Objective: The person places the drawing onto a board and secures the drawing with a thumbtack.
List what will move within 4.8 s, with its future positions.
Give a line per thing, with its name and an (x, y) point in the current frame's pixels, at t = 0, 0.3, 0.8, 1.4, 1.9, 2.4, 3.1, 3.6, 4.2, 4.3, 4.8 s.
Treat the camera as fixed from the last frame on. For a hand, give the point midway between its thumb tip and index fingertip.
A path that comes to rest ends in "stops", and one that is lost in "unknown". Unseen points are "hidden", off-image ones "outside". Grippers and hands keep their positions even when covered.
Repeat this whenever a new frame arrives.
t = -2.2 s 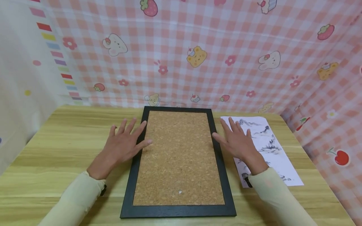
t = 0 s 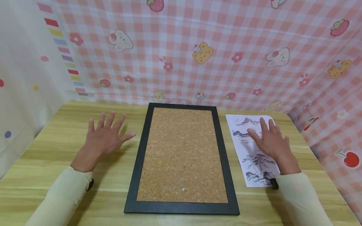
left hand: (131, 123) (129, 123) (127, 122) (128, 124) (127, 125) (125, 124) (124, 125) (124, 124) (119, 124) (118, 123) (117, 121)
right hand: (251, 123) (254, 123) (259, 124) (264, 128) (268, 131) (273, 136) (276, 145) (276, 146) (278, 146) (279, 146) (284, 146)

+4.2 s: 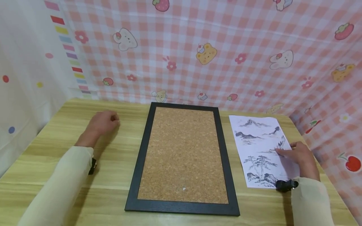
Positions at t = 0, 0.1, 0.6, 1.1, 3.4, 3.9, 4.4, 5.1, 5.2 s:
ink landscape drawing on white paper: (264, 149) (264, 149) (261, 149) (260, 148) hidden (263, 126) (264, 121) (259, 111) (255, 112)

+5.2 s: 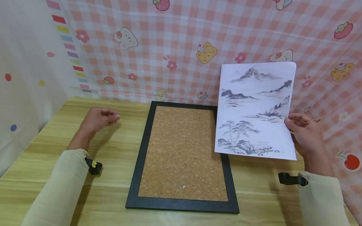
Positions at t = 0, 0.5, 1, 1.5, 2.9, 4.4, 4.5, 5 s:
ink landscape drawing on white paper: (255, 111) (252, 111) (245, 113) (235, 122) (220, 137) (208, 142) (207, 142) (202, 142)
small metal thumbtack: (119, 116) (126, 112) (126, 111) (128, 111) (131, 110) (138, 109) stops
left hand: (122, 115) (129, 111) (129, 111) (130, 110) (133, 109) (139, 109) stops
right hand: (279, 117) (278, 117) (271, 118) (258, 123) (243, 135) (232, 138) (232, 139) (227, 139)

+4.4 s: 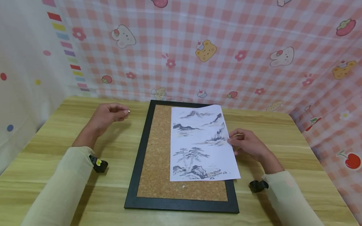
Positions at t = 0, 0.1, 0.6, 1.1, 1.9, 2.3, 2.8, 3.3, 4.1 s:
ink landscape drawing on white paper: (201, 142) (200, 142) (195, 142) (190, 142) (186, 143) (184, 144) stops
small metal thumbtack: (129, 111) (129, 111) (132, 111) (133, 111) (137, 110) (139, 109) (142, 109) (147, 110) (151, 108)
left hand: (130, 111) (131, 111) (133, 111) (135, 111) (138, 110) (141, 110) (144, 109) (148, 110) (152, 109)
right hand: (225, 138) (224, 138) (220, 139) (216, 139) (213, 140) (210, 141) stops

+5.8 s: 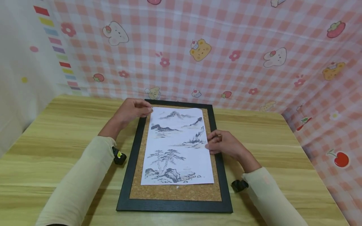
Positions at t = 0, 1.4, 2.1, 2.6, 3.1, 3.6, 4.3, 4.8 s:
small metal thumbtack: (152, 108) (160, 106) (167, 105) (172, 106) (173, 107) (175, 105) (176, 107) (178, 108)
left hand: (152, 109) (160, 107) (166, 105) (171, 106) (173, 107) (174, 105) (176, 106) (178, 107)

